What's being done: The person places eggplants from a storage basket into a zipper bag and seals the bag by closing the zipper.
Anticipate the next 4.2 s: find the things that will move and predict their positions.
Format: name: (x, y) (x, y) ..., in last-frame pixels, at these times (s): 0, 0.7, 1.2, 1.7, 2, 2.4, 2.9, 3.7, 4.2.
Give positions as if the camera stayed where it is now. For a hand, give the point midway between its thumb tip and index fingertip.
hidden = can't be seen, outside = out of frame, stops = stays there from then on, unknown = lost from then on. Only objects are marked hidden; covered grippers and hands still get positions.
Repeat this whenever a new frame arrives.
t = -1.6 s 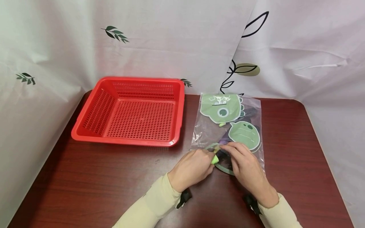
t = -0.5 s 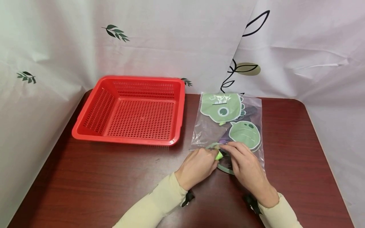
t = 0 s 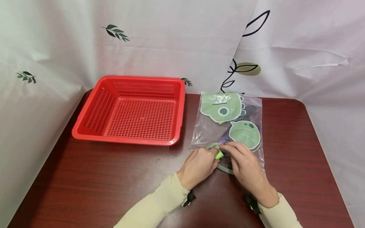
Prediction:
left hand: (215, 159) (214, 159) (212, 161) (195, 154) (189, 153) (188, 154) (189, 153) (190, 154) (192, 154)
right hand: (225, 151) (224, 151) (224, 151) (226, 151) (226, 149) (225, 149) (215, 148) (198, 151) (199, 151)

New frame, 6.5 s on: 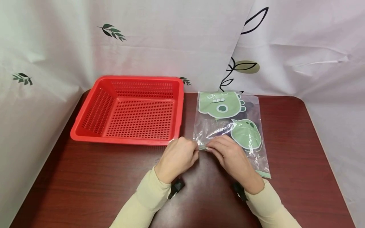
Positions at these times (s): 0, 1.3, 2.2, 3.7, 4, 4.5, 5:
right hand: (205, 150) (207, 150) (209, 149) (213, 148) (213, 148) stops

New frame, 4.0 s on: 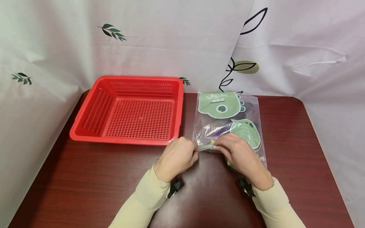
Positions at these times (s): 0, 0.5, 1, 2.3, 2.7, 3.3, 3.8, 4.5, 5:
right hand: (213, 148) (214, 148) (215, 147) (217, 147) (217, 147) (219, 147) stops

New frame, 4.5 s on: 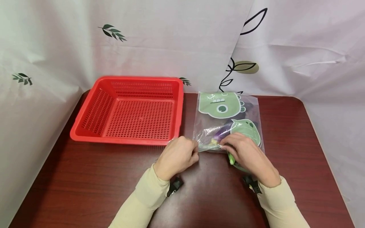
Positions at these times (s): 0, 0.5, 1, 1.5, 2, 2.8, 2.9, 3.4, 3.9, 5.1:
left hand: (191, 157) (190, 156) (190, 156) (190, 155) (190, 154) (190, 152) (189, 152) (189, 151) (187, 150) (195, 140)
right hand: (220, 147) (222, 147) (223, 147) (224, 146) (228, 144) (233, 142) (233, 142) (234, 142) (237, 143) (240, 137)

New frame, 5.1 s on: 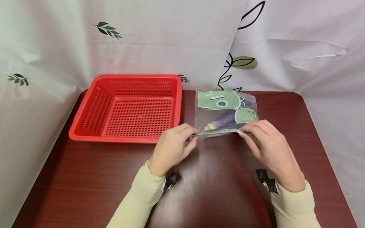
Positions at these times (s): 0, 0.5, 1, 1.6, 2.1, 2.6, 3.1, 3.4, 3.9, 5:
right hand: (239, 133) (236, 133) (234, 136) (236, 137) (238, 138) (240, 138) (242, 140) (243, 140) (246, 141) (243, 142)

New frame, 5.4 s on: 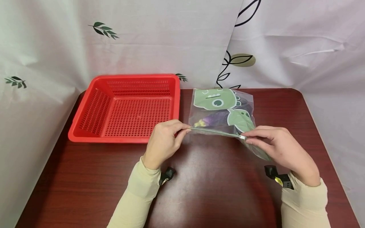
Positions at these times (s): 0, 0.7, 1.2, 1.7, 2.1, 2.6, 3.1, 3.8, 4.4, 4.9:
left hand: (188, 130) (187, 129) (188, 131) (188, 131) (209, 131) (234, 132) (232, 134) (228, 134) (213, 127) (212, 130)
right hand: (245, 142) (249, 144) (249, 139) (245, 136) (242, 136) (239, 138) (238, 139) (239, 139) (248, 136) (243, 136)

